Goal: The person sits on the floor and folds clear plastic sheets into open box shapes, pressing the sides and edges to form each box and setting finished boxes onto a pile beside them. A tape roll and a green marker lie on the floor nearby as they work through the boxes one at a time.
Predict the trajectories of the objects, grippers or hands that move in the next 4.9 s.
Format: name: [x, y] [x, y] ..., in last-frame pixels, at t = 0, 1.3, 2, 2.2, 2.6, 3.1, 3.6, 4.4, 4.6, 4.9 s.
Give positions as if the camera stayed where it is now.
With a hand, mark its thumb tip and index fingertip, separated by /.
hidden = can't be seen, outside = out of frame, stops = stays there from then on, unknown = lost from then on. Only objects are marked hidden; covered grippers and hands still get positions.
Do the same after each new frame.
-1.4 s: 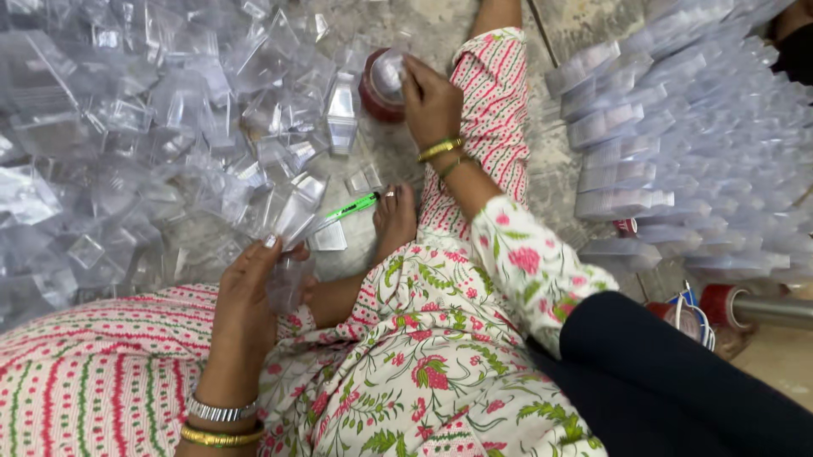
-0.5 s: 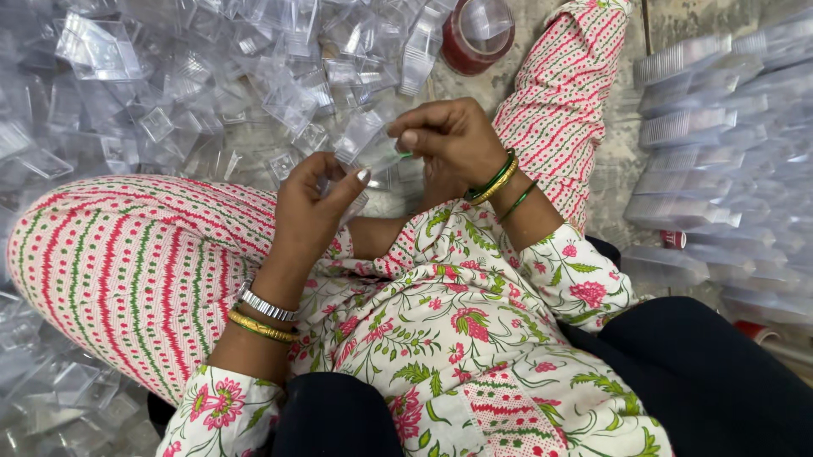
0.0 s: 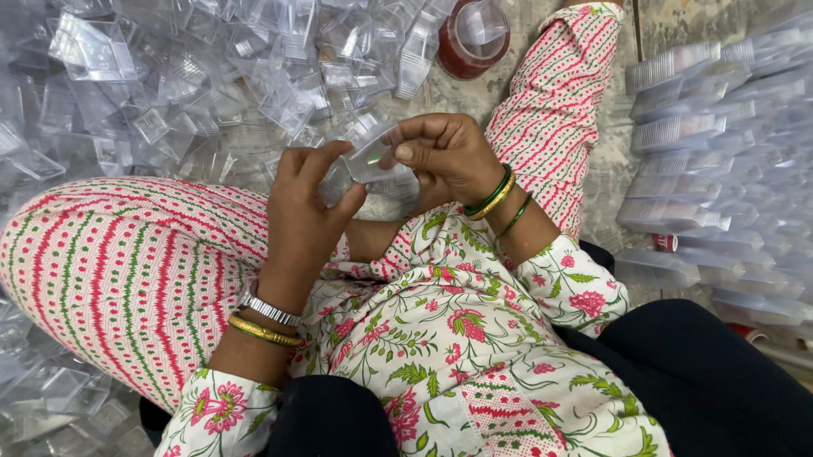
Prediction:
stack of clear plastic boxes: [340, 184] [334, 188] [305, 183] [298, 191] [300, 203] [305, 200] [302, 200] [299, 200] [302, 199] [305, 211]
clear plastic box: [396, 193] [396, 193] [396, 193] [396, 193] [396, 193] [396, 193] [396, 193] [382, 160] [379, 153] [375, 145]
left hand: [360, 192]/[345, 148] [342, 164]/[340, 153] [274, 144]/[290, 152] [271, 152]/[284, 159] [271, 156]/[298, 167] [307, 168]/[305, 165] [280, 155]/[302, 157] [288, 159]/[294, 158] [293, 162]/[296, 160] [306, 175]/[307, 169]
right hand: [406, 151]/[391, 140] [394, 146]/[388, 146] [368, 140]/[350, 109] [393, 137]/[369, 110] [363, 155]/[356, 124] [366, 163]/[365, 159] [368, 182]/[384, 184] [366, 167]/[358, 154] [374, 166]/[358, 154] [370, 152]/[366, 131]

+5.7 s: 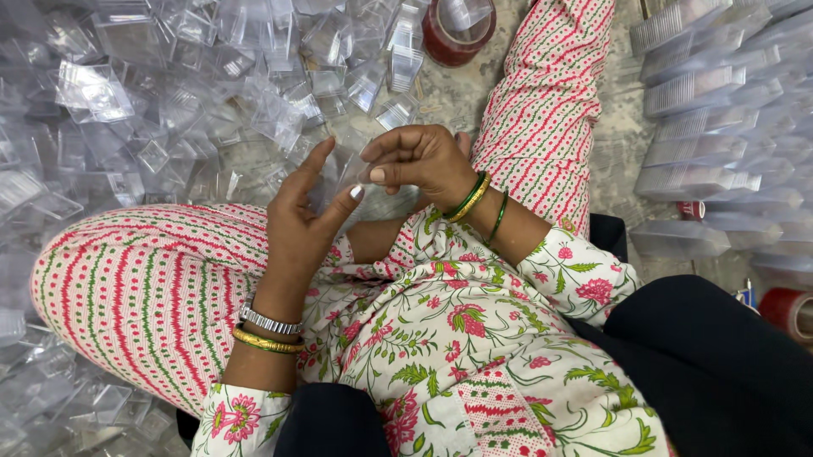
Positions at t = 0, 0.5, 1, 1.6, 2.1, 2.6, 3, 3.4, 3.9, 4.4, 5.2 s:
stack of clear plastic boxes: [333, 190] [324, 200] [322, 194] [322, 205] [323, 210] [325, 210] [292, 192] [262, 190] [263, 191] [269, 191] [293, 199]
clear plastic box: [358, 165] [424, 99] [394, 126] [456, 9] [455, 20] [465, 20] stops
left hand: [357, 192]/[330, 141] [336, 184]/[315, 148] [346, 187]/[322, 152] [327, 185]/[302, 161] [321, 186]/[314, 174] [308, 172]/[311, 174] [255, 164]/[258, 152] [208, 161]/[222, 148] [208, 163]/[226, 154] [219, 163]/[237, 156] [257, 156]/[270, 152]
right hand: [378, 176]/[368, 159] [442, 96]/[437, 88] [416, 125]/[409, 119] [475, 22]/outside [461, 45]/[449, 20] [401, 127]/[402, 101] [407, 111]/[405, 98] [341, 167]/[328, 149] [337, 168]/[338, 164] [405, 123]/[395, 112] [401, 134]/[395, 121]

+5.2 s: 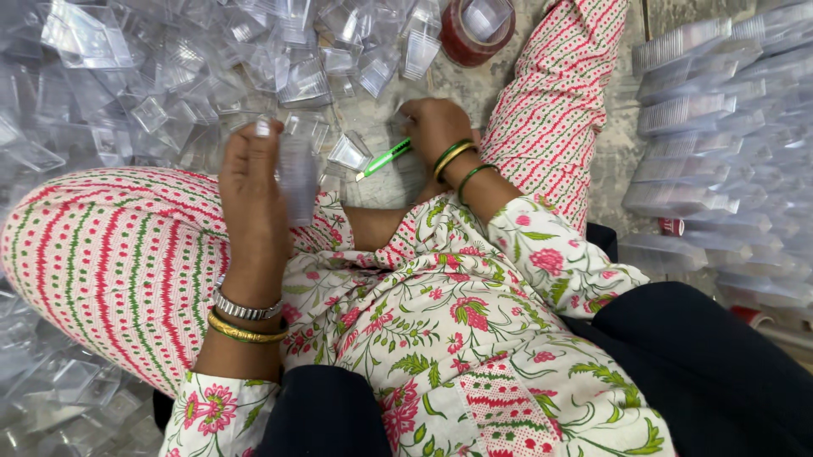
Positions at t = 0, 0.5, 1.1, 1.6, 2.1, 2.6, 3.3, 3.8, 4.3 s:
stack of clear plastic boxes: [295, 178] [333, 190] [251, 150] [269, 168] [262, 169] [260, 171] [257, 172] [266, 167] [314, 191]
clear plastic box: [401, 121] [359, 123] hidden hidden hidden hidden hidden hidden hidden
clear plastic box: hidden hidden hidden [370, 148] [370, 148] [370, 148] [356, 138] [344, 131] [367, 97]
left hand: [262, 128]/[275, 126] [332, 157]/[334, 135] [216, 139]/[203, 105] [227, 141]/[231, 115] [200, 139]/[228, 123] [193, 141]/[223, 127] [198, 141]/[226, 128] [204, 134]/[230, 119] [284, 141]/[305, 136]
right hand: [404, 125]/[400, 112] [391, 132]/[378, 118] [299, 180]/[278, 162] [402, 111]/[384, 102] [418, 109]/[411, 97] [332, 137]/[321, 121] [380, 98]/[380, 84] [354, 142]/[349, 128] [396, 115]/[389, 103]

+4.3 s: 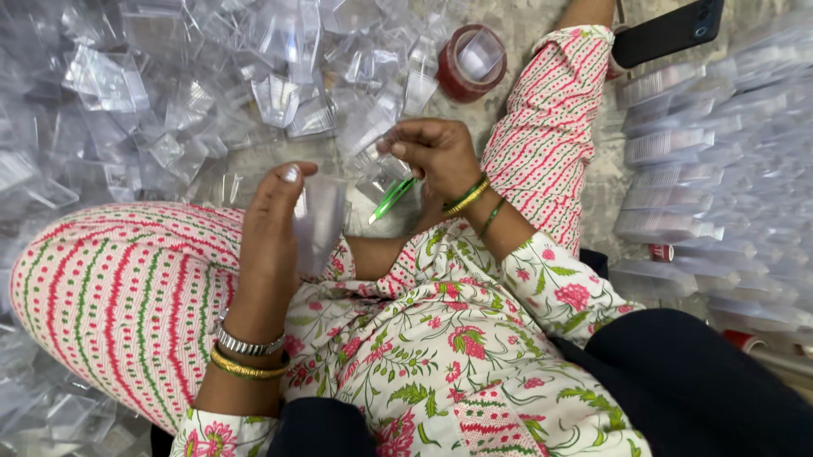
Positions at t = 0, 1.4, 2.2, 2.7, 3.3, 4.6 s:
stack of clear plastic boxes: [318, 223] [346, 225] [274, 195] [268, 196] [257, 197] [333, 229]
clear plastic box: [368, 132] [386, 162] hidden hidden hidden hidden
clear plastic box: hidden hidden hidden [308, 124] [342, 141] [394, 132]
left hand: [290, 176]/[310, 171] [323, 187]/[351, 181] [219, 162]/[248, 137] [193, 171]/[217, 144] [181, 174]/[206, 144] [329, 188]/[331, 172]
right hand: [396, 149]/[389, 138] [404, 190]/[392, 184] [356, 124]/[341, 99] [341, 133]/[328, 119] [356, 156]/[346, 146] [407, 157]/[405, 144]

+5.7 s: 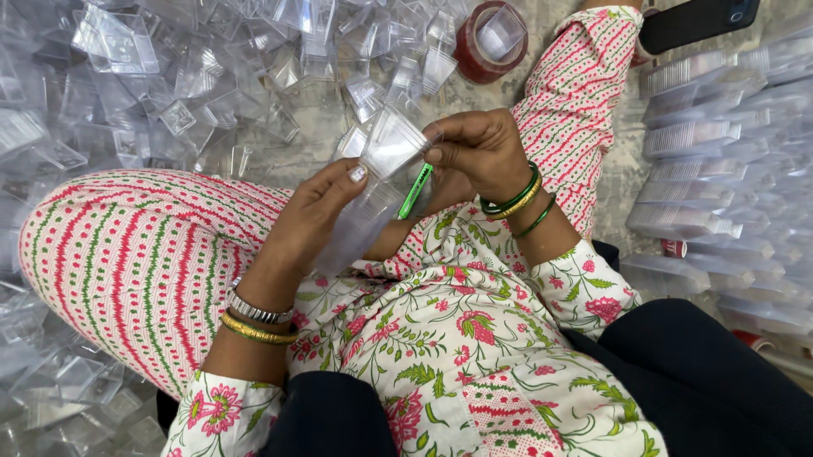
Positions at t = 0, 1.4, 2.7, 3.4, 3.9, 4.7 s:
stack of clear plastic boxes: [360, 218] [348, 212] [333, 183] [333, 181] [331, 179] [385, 189]
left hand: [358, 178]/[376, 169] [330, 169]/[347, 160] [267, 130]/[326, 113] [261, 132]/[318, 107] [257, 135]/[316, 117] [306, 137]/[340, 114]
right hand: [433, 156]/[428, 140] [480, 77]/[476, 50] [387, 163]/[372, 132] [374, 147]/[373, 128] [368, 158]/[361, 113] [395, 140]/[380, 97]

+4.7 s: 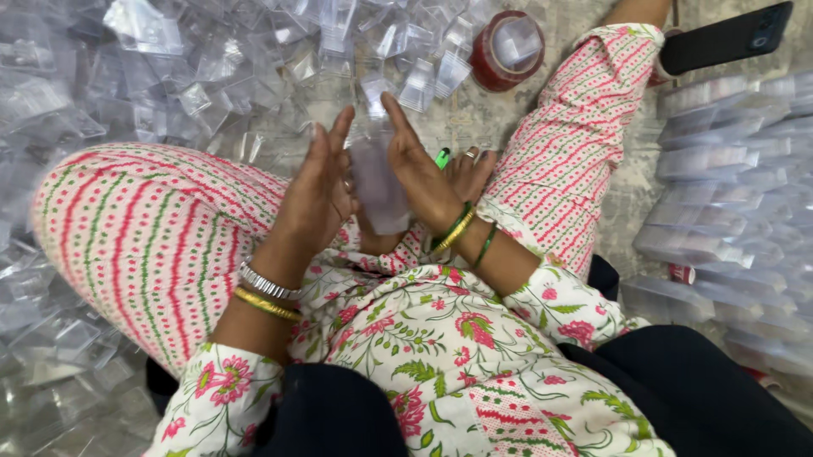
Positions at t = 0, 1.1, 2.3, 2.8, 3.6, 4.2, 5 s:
stack of clear plastic boxes: [379, 180] hidden [657, 217] stops
green marker-like cutter: [441, 160] [441, 160] [441, 160] [421, 142] [479, 100] stops
short stack of clear plastic boxes: hidden [343, 149] [343, 149] [343, 149] [355, 145] [362, 134] [361, 139]
left hand: [312, 128]/[350, 110] [234, 121]/[298, 121] [203, 95]/[224, 89] [218, 99]/[235, 95] [282, 81]/[288, 79] [358, 145]/[371, 105] [361, 154]/[357, 117]
right hand: [399, 137]/[389, 96] [613, 205]/[623, 178] [424, 177]/[417, 159] [450, 147]/[450, 131] [355, 163]/[353, 129] [396, 170]/[389, 141] [405, 145]/[396, 144]

